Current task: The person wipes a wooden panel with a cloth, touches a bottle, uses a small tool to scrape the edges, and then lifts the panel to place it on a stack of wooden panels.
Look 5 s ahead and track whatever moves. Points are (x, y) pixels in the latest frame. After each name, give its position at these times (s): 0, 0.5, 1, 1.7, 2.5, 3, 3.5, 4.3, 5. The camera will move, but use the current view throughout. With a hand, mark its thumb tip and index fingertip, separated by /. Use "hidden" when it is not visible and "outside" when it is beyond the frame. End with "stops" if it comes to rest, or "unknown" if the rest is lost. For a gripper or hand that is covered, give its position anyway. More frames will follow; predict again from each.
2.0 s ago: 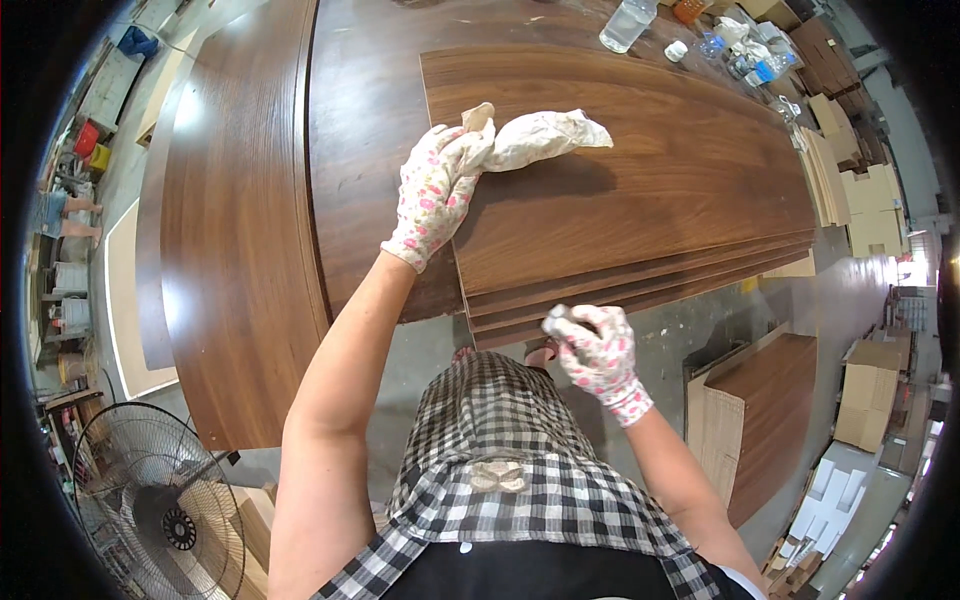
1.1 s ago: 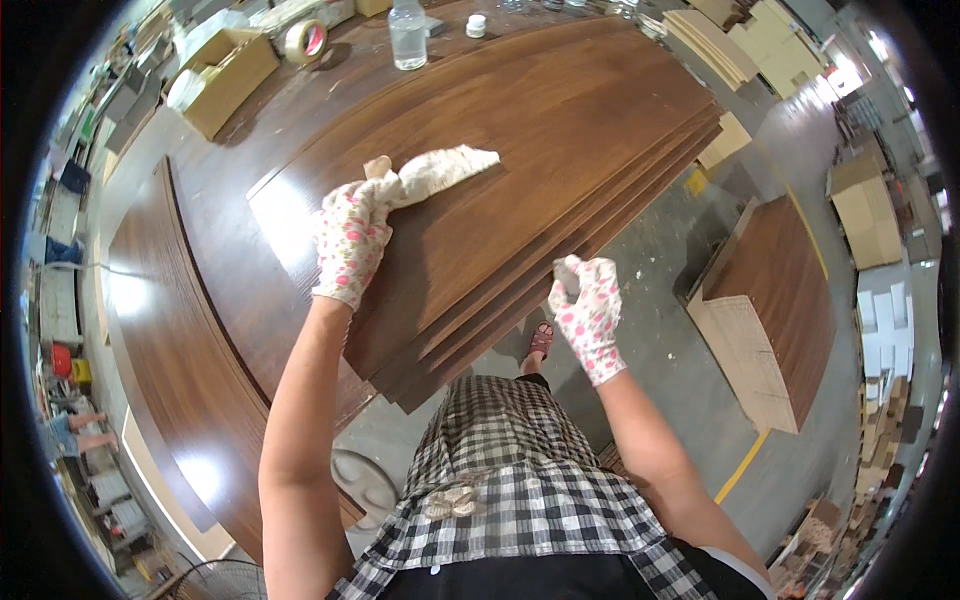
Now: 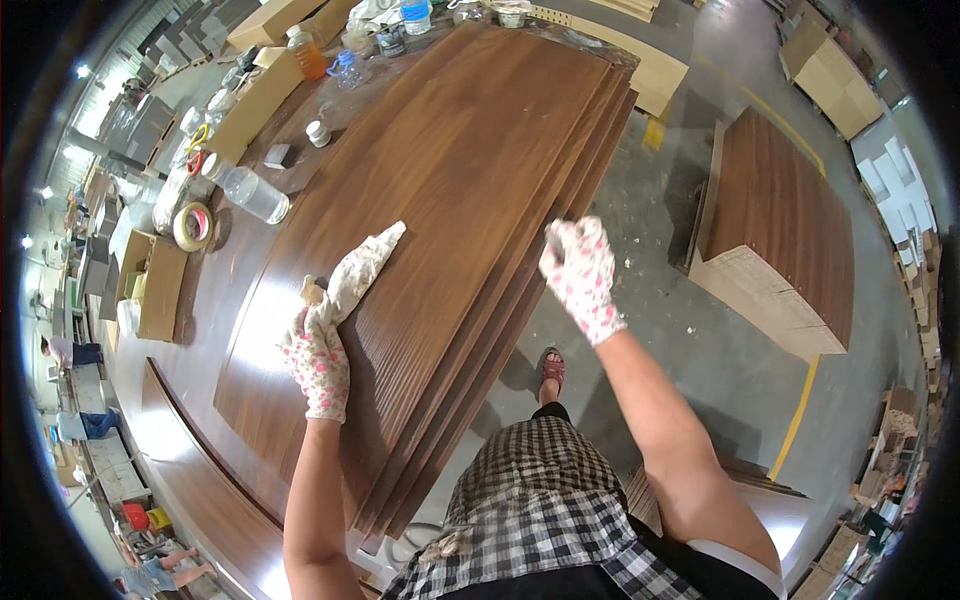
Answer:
white cloth rag: (357, 271) (358, 284) (341, 310) (331, 329) (323, 332) (329, 322) (342, 301) (399, 389) (503, 516)
small sanding block: (554, 240) (566, 208) (573, 192) (620, 106) (639, 104) (604, 183) (588, 227) (485, 424) (448, 459)
left hand: (325, 331)/(315, 314) (317, 341)/(309, 325) (314, 353)/(302, 336) (312, 366)/(295, 344) (297, 367)/(277, 352) (309, 363)/(291, 342) (315, 345)/(305, 326) (389, 452)/(378, 439) (473, 525)/(476, 528)
right hand: (548, 260)/(553, 250) (559, 228)/(563, 213) (574, 197)/(578, 176) (618, 113)/(623, 102) (637, 108)/(643, 101) (604, 193)/(609, 173) (582, 243)/(587, 217) (496, 426)/(483, 410) (456, 474)/(436, 470)

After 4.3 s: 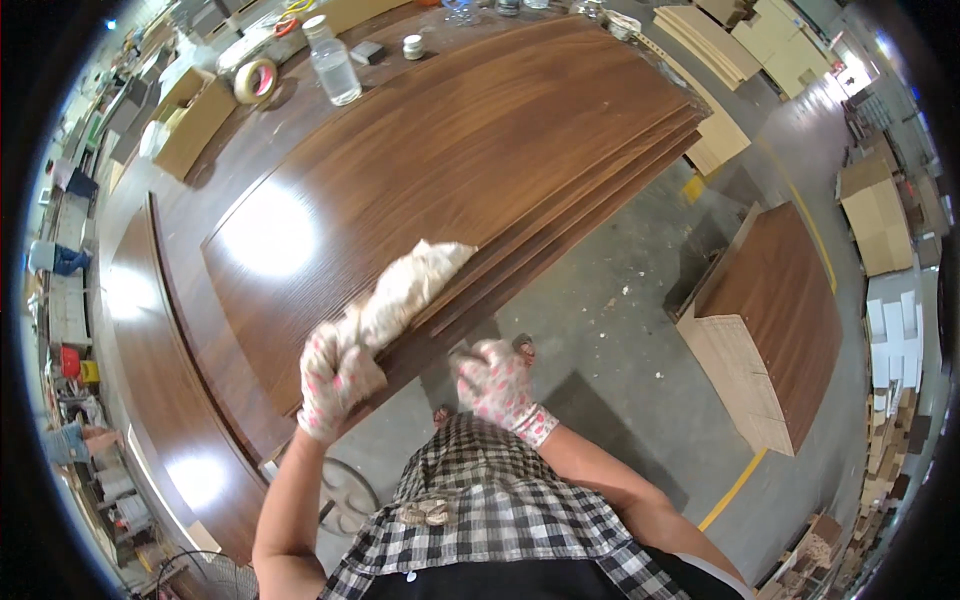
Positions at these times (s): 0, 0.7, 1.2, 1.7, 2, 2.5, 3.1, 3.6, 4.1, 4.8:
white cloth rag: (402, 292) (441, 466) (431, 478) (444, 465) (426, 472) (441, 460) (445, 448) (450, 403) (597, 310) (574, 199)
small sanding block: (465, 361) (417, 382) (361, 431) (446, 369) (365, 425) (397, 398) (521, 309) (557, 266) (668, 177) (621, 72)
left hand: (365, 351)/(360, 333) (408, 464)/(407, 470) (410, 471)/(410, 476) (410, 462)/(407, 469) (416, 462)/(410, 467) (417, 453)/(412, 457) (418, 446)/(415, 447) (398, 420)/(407, 412) (558, 326)/(555, 316) (556, 250)/(549, 193)
right hand: (475, 368)/(470, 347) (416, 402)/(401, 389) (372, 449)/(349, 436) (443, 385)/(431, 368) (380, 436)/(363, 424) (412, 410)/(395, 398) (506, 320)/(505, 307) (550, 276)/(557, 257) (664, 181)/(672, 170) (626, 64)/(616, 62)

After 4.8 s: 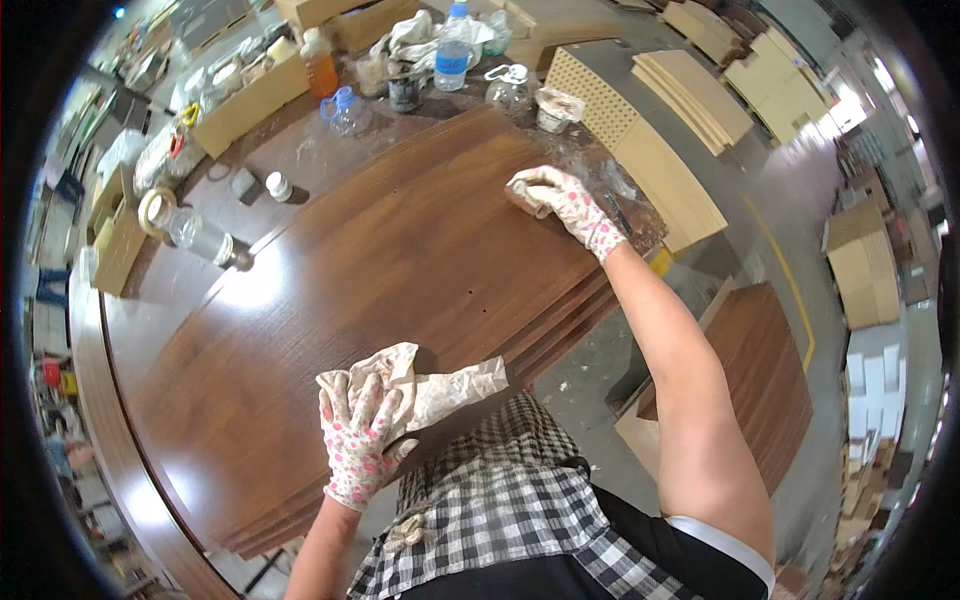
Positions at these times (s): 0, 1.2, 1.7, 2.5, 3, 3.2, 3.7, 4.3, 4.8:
white cloth rag: (432, 390) (624, 298) (426, 412) (317, 467) (226, 524) (242, 487) (246, 505) (299, 371) (309, 296)
small sanding block: (525, 196) (504, 212) (498, 206) (374, 252) (388, 214) (401, 195) (370, 225) (290, 207) (303, 222)
left hand: (409, 445)/(396, 396) (621, 321)/(629, 291) (404, 428)/(367, 417) (314, 490)/(283, 483) (261, 523)/(248, 523) (269, 510)/(249, 508) (260, 541)/(249, 537) (247, 349)/(242, 345) (264, 269)/(265, 284)
right hand: (531, 186)/(520, 179) (509, 204)/(490, 196) (504, 193)/(486, 187) (375, 242)/(364, 231) (385, 202)/(380, 192) (404, 183)/(395, 170) (370, 226)/(355, 208) (291, 214)/(282, 183) (305, 227)/(293, 189)

